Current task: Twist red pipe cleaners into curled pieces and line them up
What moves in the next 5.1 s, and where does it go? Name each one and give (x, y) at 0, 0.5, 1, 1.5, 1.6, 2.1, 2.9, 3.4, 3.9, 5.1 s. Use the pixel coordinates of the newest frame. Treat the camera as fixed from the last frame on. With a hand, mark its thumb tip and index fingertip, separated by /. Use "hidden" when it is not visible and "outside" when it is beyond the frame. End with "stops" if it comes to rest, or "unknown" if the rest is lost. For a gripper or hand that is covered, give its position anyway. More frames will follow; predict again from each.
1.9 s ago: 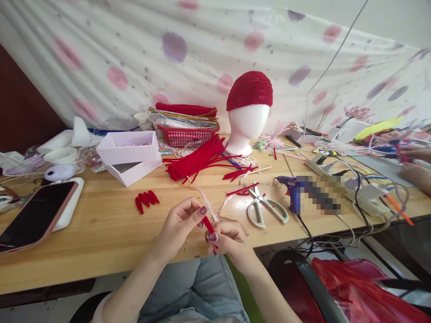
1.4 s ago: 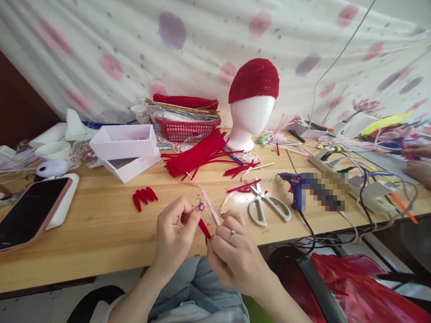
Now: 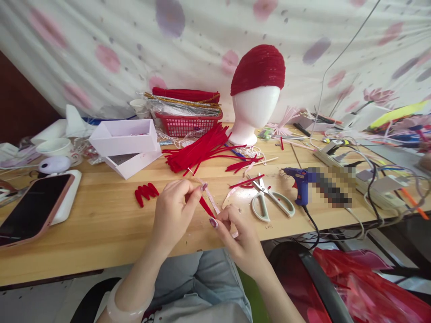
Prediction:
folded red pipe cleaner: (207, 207) (218, 212) (203, 202) (203, 202) (202, 201) (207, 217) (205, 219) (207, 219) (209, 220) (211, 213)
white-handled scissors: (265, 195) (265, 195) (263, 194) (284, 199) (290, 200) (232, 232) (233, 229) (235, 228) (237, 228) (234, 222)
left hand: (201, 188)/(192, 206) (210, 211)/(212, 218) (203, 206)/(200, 215) (202, 204)/(205, 207) (202, 202)/(204, 207) (221, 207)/(221, 219) (222, 210)/(223, 222) (223, 209)/(224, 219) (221, 211)/(226, 217) (219, 209)/(226, 216)
right hand: (215, 221)/(218, 232) (234, 212)/(232, 218) (269, 202)/(272, 208) unknown

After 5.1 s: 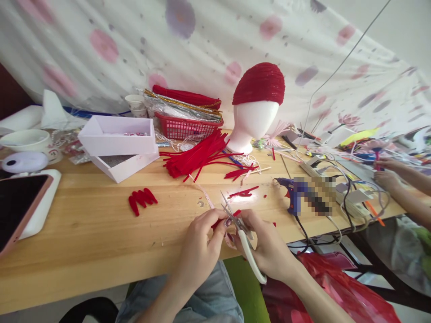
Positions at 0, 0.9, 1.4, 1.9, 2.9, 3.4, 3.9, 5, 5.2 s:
folded red pipe cleaner: (217, 223) (200, 215) (203, 220) (211, 224) (216, 231) (214, 231) (217, 228) hidden hidden
white-handled scissors: (241, 233) (242, 211) stops
left hand: (226, 220)/(233, 227) (210, 208)/(213, 207) (216, 213)/(217, 213) (223, 218)/(220, 222) (230, 223)/(225, 237) (224, 225)/(223, 235) (228, 225)/(230, 233) (217, 228)/(226, 231) (216, 229)/(225, 232)
right hand: (231, 238)/(237, 231) (248, 217)/(241, 206) unknown

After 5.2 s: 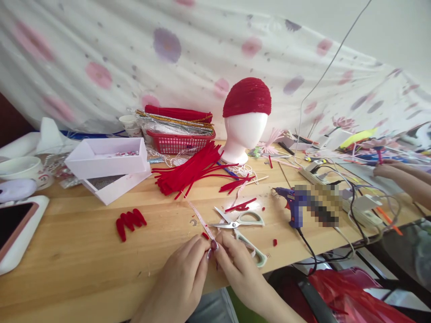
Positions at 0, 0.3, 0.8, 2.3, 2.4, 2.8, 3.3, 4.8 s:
folded red pipe cleaner: hidden hidden (213, 276) (186, 253) (188, 257) (184, 245) (184, 246) (178, 258)
left hand: (206, 252)/(216, 256) (212, 255)/(221, 258) (225, 265)/(222, 287) unknown
right hand: (214, 242)/(217, 258) (219, 238)/(225, 261) (229, 254)/(231, 280) (207, 250)/(208, 269) (205, 248)/(204, 271) (196, 246)/(195, 269) (195, 258)/(192, 275) (191, 269)/(191, 286)

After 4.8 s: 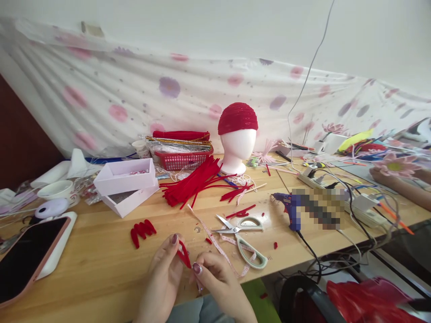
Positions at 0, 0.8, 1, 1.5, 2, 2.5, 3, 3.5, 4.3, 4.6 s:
folded red pipe cleaner: (184, 255) (197, 242) (198, 241) (195, 249) (194, 251) (193, 248) (171, 227) (160, 218) (156, 219) (156, 219)
left hand: (181, 239)/(179, 239) (206, 247)/(203, 256) (206, 247)/(206, 258) (193, 234)/(187, 243) (195, 239)/(197, 241) (191, 238)/(185, 230) (174, 218)/(169, 212) (159, 209)/(158, 206) (229, 211)/(226, 214) (225, 206)/(224, 211)
right hand: (194, 263)/(196, 283) (196, 258)/(199, 279) (199, 257)/(196, 275) (196, 260)/(204, 284) (195, 262)/(199, 286) (195, 261)/(201, 284) (191, 260)/(194, 278) (201, 254)/(205, 279) (268, 228)/(265, 218) (259, 222)/(255, 207)

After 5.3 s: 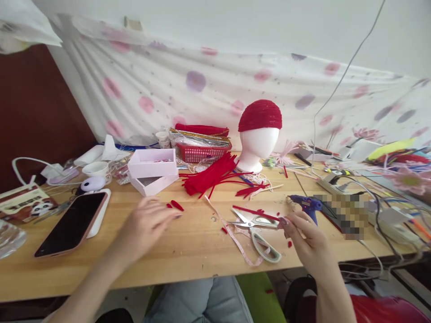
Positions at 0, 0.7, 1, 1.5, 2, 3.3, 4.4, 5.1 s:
straight red pipe cleaner: (257, 214) (263, 233) (238, 245) (214, 227) (207, 224) (200, 221) (196, 218) (194, 221)
left hand: (175, 216)/(184, 220) (181, 216)/(194, 219) (225, 249)/(227, 247) (193, 237)/(200, 246) (192, 236)/(196, 243) (189, 232)/(191, 241) (187, 231)/(189, 238) (186, 233)/(186, 239)
right hand: (280, 219)/(281, 235) (294, 242)/(286, 246) (257, 246)/(249, 249) (258, 230)/(252, 239) (226, 228)/(227, 227) (234, 223)/(233, 226) (290, 235)/(289, 228) (280, 211)/(274, 210)

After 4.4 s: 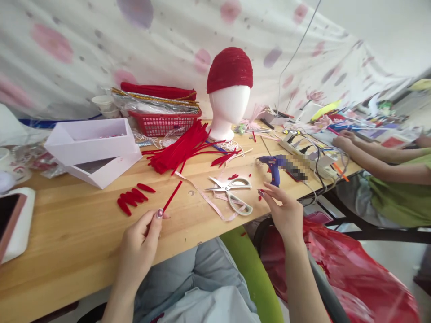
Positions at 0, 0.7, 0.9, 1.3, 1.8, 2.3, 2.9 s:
right hand: (262, 191)/(261, 185) (252, 172)/(247, 173) (253, 173)/(248, 175) (235, 172)/(231, 175) (239, 173)/(234, 176) (230, 177)/(224, 179) (375, 243)/(370, 247)

